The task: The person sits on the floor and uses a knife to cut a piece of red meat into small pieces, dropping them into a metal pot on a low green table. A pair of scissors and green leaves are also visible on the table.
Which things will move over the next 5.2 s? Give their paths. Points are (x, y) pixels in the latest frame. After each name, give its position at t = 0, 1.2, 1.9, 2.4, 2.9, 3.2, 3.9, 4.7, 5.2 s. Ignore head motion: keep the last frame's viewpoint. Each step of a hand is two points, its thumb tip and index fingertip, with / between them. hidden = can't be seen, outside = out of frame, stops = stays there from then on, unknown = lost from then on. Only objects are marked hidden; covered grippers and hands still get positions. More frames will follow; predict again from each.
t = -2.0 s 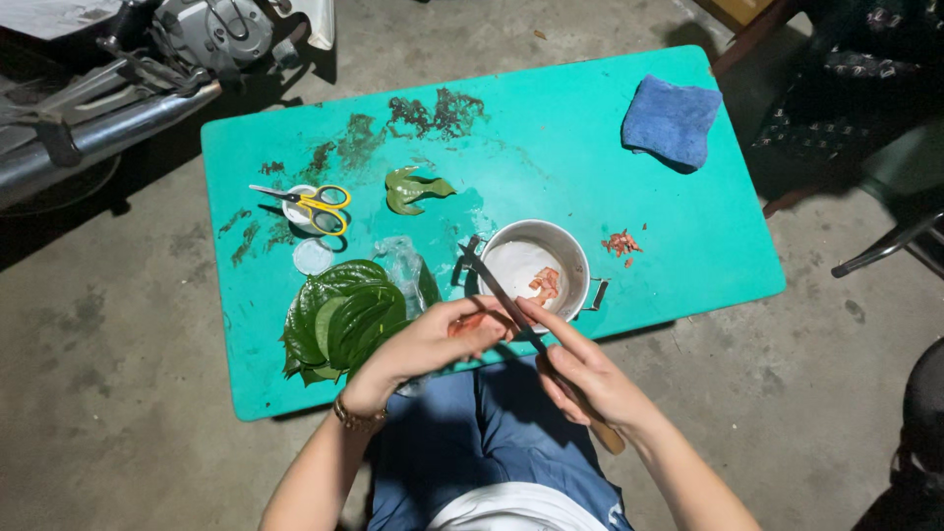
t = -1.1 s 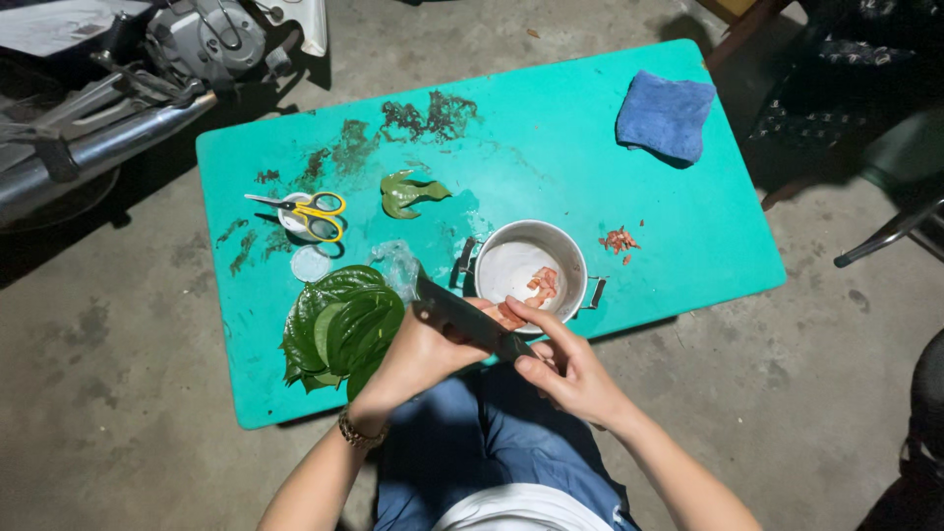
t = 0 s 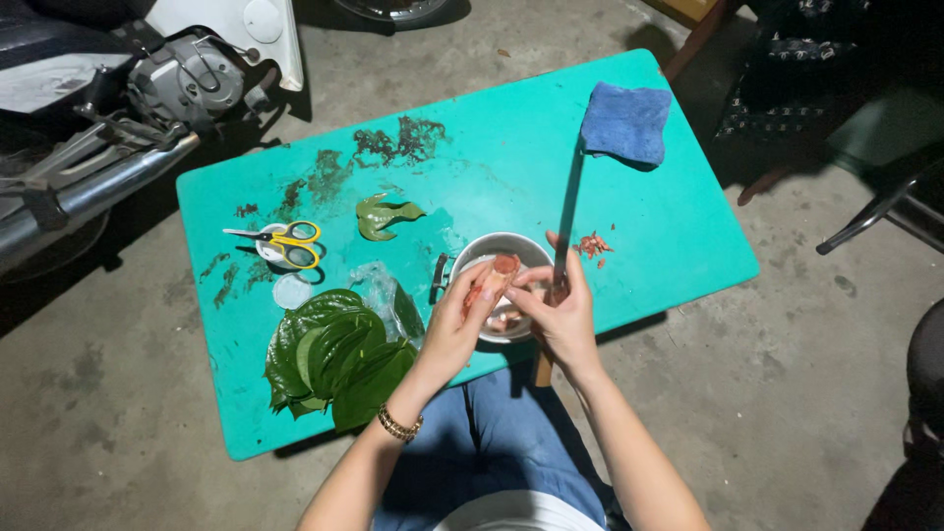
knife with dark blade and wooden handle: (561, 263) (565, 268) (549, 286) (515, 339) (480, 354) (476, 357) (464, 348) (519, 360) (509, 341)
large piece of red meat: (488, 285) (479, 299) (468, 312) (459, 320) (468, 314) (463, 314) (459, 309) (476, 320) (470, 320)
left hand: (488, 293)/(488, 262) (458, 289)/(487, 270) (452, 307)/(475, 280) (435, 306)/(465, 280) (457, 333)/(461, 294) (455, 340)/(454, 299) (453, 348)/(454, 312) (459, 315)/(480, 289) (482, 324)/(489, 294)
right hand: (515, 291)/(550, 236) (539, 288)/(540, 245) (538, 314)/(543, 266) (528, 367)/(520, 320) (483, 383)/(495, 315) (479, 387)/(489, 321) (478, 378)/(483, 327) (538, 361)/(510, 321) (527, 347)/(515, 291)

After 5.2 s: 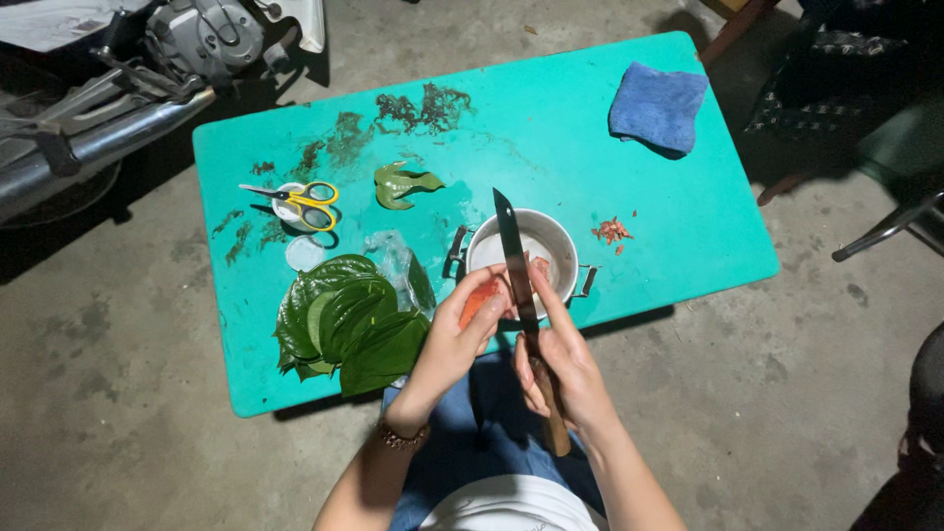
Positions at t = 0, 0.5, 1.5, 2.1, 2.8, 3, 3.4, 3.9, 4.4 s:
knife with dark blade and wooden handle: (528, 320) (520, 305) (580, 243) (555, 267) (502, 307) (496, 306) (503, 314) (539, 317) (508, 314)
large piece of red meat: (487, 296) (485, 292) (510, 262) (495, 273) (488, 262) (488, 262) (490, 270) (484, 299) (498, 272)
left hand: (499, 302)/(507, 272) (497, 296)/(498, 264) (514, 279)/(499, 237) (473, 268)/(498, 246) (479, 283)/(479, 241) (479, 286)/(482, 241) (474, 301)/(478, 260) (485, 298)/(499, 278) (483, 302)/(496, 266)
right hand: (548, 327)/(536, 270) (535, 309)/(518, 265) (528, 273)/(572, 216) (539, 288)/(570, 231) (508, 339)/(517, 281) (502, 341)/(516, 280) (511, 343)/(524, 275) (563, 326)/(524, 285) (511, 344)/(529, 276)

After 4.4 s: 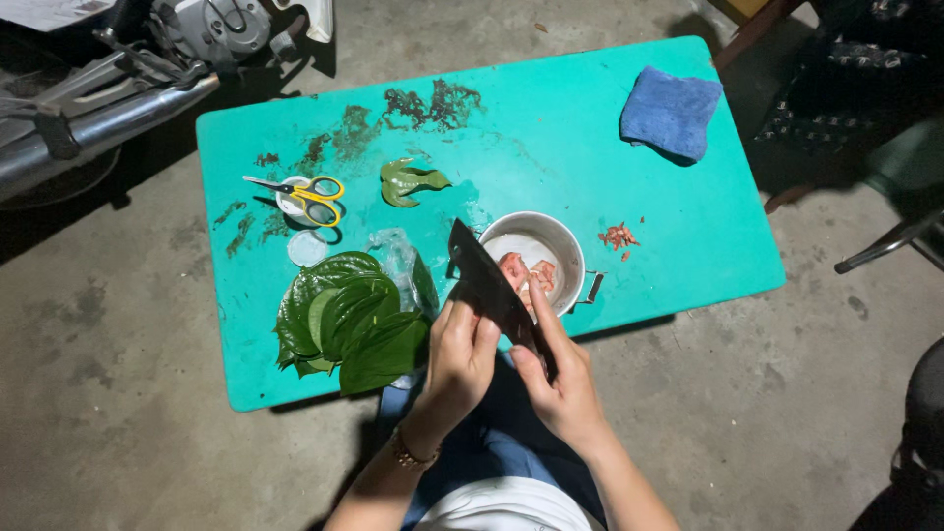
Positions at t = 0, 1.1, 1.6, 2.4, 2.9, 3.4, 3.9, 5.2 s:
knife with dark blade and wooden handle: (515, 320) (515, 318) (510, 316) (515, 293) (563, 315) (541, 309) (554, 294) (552, 297)
left hand: (491, 307)/(505, 272) (492, 283)/(502, 247) (478, 298)/(491, 277) (488, 279)/(503, 273) (483, 270)/(509, 279) (514, 288)/(518, 267) (521, 273)/(529, 254) (494, 264)/(506, 240)
right hand: (516, 351)/(538, 283) (521, 354)/(540, 295) (514, 349)/(529, 286) (514, 318)/(524, 264) (584, 314)/(553, 268) (555, 315)/(541, 269) (574, 298)/(552, 264) (565, 290)/(537, 273)

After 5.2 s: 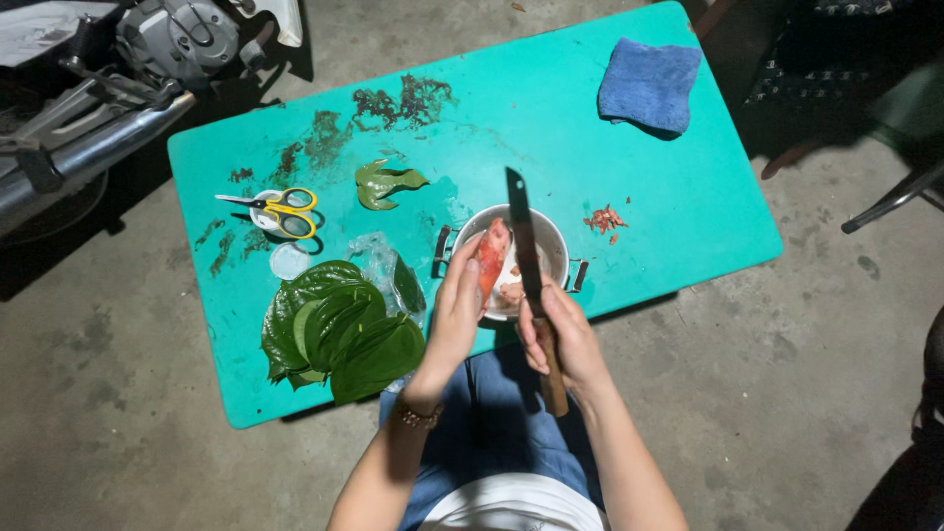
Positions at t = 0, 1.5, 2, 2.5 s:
knife with dark blade and wooden handle: (534, 292) (536, 305) (502, 309) (490, 313)
left hand: (472, 263)/(485, 237) (476, 280)/(478, 245) (469, 283)/(477, 255) (462, 285)/(473, 252)
right hand: (546, 285)/(518, 268) (545, 302)/(530, 268) (508, 332)/(516, 275) (492, 335)/(499, 272)

